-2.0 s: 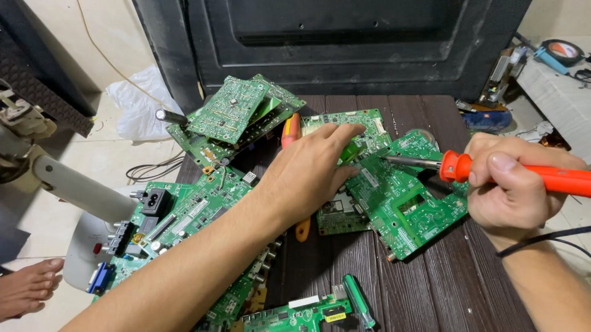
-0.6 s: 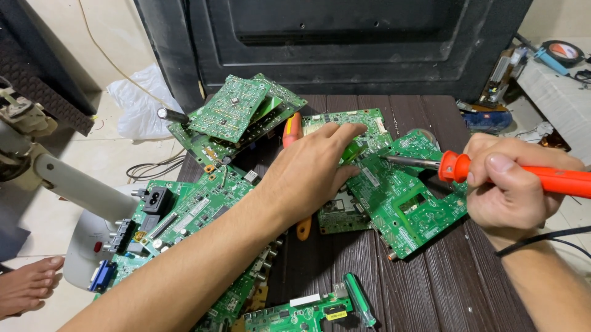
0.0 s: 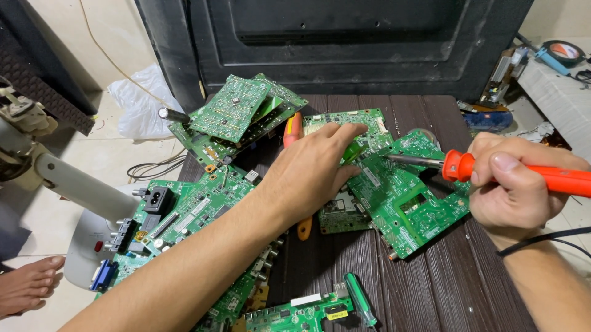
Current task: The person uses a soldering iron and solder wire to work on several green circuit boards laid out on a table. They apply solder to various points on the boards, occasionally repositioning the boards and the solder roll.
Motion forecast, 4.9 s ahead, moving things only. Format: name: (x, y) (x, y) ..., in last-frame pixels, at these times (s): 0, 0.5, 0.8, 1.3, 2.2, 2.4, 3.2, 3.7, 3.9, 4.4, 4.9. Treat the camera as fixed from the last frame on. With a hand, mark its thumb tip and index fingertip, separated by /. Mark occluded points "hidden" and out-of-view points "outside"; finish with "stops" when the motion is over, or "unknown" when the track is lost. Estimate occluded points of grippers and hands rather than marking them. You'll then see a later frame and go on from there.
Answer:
orange soldering iron: (464, 167) (467, 166) (465, 168) (462, 168) (464, 167) (462, 167) (462, 166) (471, 160) (480, 143) (486, 120) (533, 127)
green solder wire roll: (351, 151) (352, 152) (352, 151) (351, 152) (351, 151) (351, 151) (351, 150) (350, 150) (352, 144) (344, 124) (345, 127)
left hand: (357, 174)/(361, 130) (358, 173)/(361, 130) (358, 173)/(361, 130) (357, 174)/(361, 130) (358, 174)/(360, 131) (357, 174)/(360, 130) (357, 174)/(360, 130) (357, 173)/(360, 129) (353, 163)/(362, 122) (333, 147)/(342, 105) (353, 140)/(327, 115)
right hand: (499, 160)/(481, 182) (503, 159)/(485, 180) (501, 163)/(482, 183) (496, 161)/(480, 183) (500, 162)/(483, 186) (498, 163)/(479, 182) (501, 161)/(480, 179) (512, 157)/(494, 174) (525, 146)/(500, 154) (515, 127)/(485, 128) (580, 139)/(532, 140)

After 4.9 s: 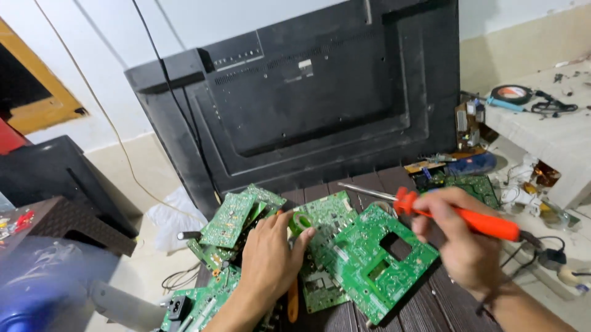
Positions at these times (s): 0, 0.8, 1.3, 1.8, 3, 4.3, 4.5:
orange soldering iron: (411, 203) (478, 246) (449, 238) (445, 239) (445, 241) (444, 243) (441, 246)
green solder wire roll: (300, 223) (299, 226) (289, 224) (279, 231) stops
left hand: (312, 230)/(293, 213) (316, 233)/(298, 216) (297, 232)/(294, 209) (308, 222)/(284, 228) (355, 295)/(354, 281) (402, 321)/(396, 324) (399, 324)/(395, 324)
right hand: (438, 207)/(417, 211) (495, 256)/(455, 263) (448, 269)/(445, 267) (443, 271)/(442, 263) (445, 276)/(448, 265) (448, 279)/(447, 265) (450, 278)/(448, 267)

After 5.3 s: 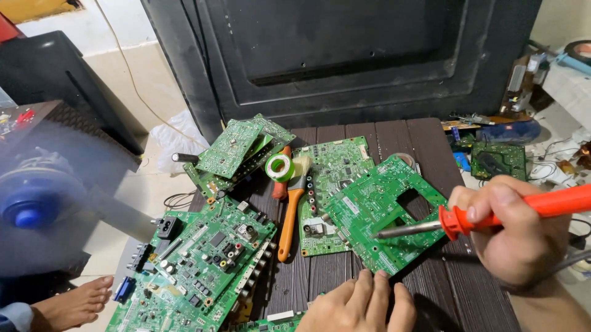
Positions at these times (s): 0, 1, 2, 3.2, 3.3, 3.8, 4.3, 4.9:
orange soldering iron: (460, 220) (440, 227) (443, 228) (442, 239) (444, 239) (444, 239) (444, 241) (443, 247)
right hand: (497, 189)/(478, 216) (471, 195)/(455, 227) (478, 200)/(461, 220) (473, 220)/(462, 246) (476, 218)/(463, 243) (479, 220)/(466, 243) (479, 225)/(463, 245) (474, 233)/(462, 254)

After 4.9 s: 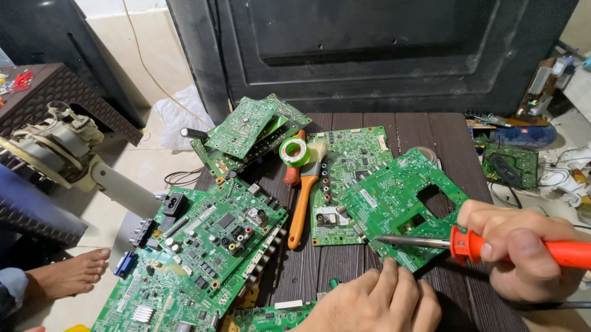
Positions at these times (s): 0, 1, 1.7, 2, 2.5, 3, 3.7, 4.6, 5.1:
right hand: (512, 234)/(491, 255) (515, 239)/(491, 258) (512, 238)/(493, 258) (514, 240)/(497, 264) (507, 240)/(503, 262) (510, 239)/(500, 259) (516, 240)/(496, 260) (512, 239)/(500, 261) (514, 247)/(500, 269)

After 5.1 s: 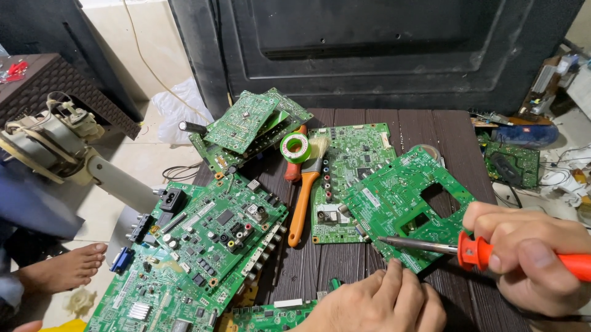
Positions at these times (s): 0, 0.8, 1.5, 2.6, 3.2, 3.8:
orange soldering iron: (479, 253) (484, 253) (488, 252) (488, 251) (494, 249) (504, 237)
left hand: (419, 289)/(422, 286) (422, 293)/(423, 291) (421, 292)/(425, 290) (423, 293)/(426, 290) (424, 295)/(426, 291) (432, 297)/(431, 291)
right hand: (522, 249)/(506, 271) (530, 245)/(515, 270) (540, 246)/(517, 269) (530, 242)/(526, 272) (544, 243)/(526, 267) (562, 234)/(532, 248)

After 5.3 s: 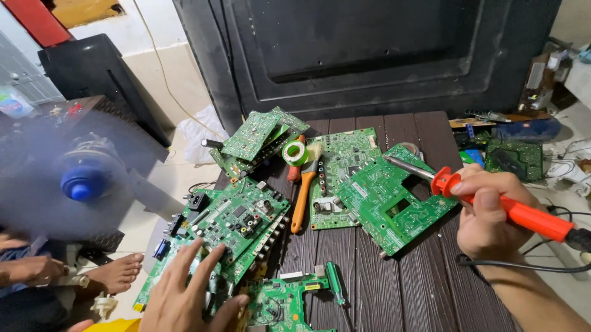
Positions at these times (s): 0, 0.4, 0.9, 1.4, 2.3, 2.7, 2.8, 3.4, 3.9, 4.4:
orange soldering iron: (450, 184) (452, 182) (455, 186) (451, 219) (443, 222) stops
green solder wire roll: (295, 153) (295, 153) (307, 165) (339, 218) stops
left hand: (246, 300)/(221, 245) (298, 183)/(278, 161) (312, 178)/(308, 148) (337, 235)/(347, 198) (337, 233)/(343, 191) (333, 237)/(344, 194) stops
right hand: (489, 191)/(464, 193) (485, 190)/(460, 189) (493, 203)/(463, 199) (484, 214)/(461, 228) (474, 218)/(455, 232) (473, 220)/(455, 235) stops

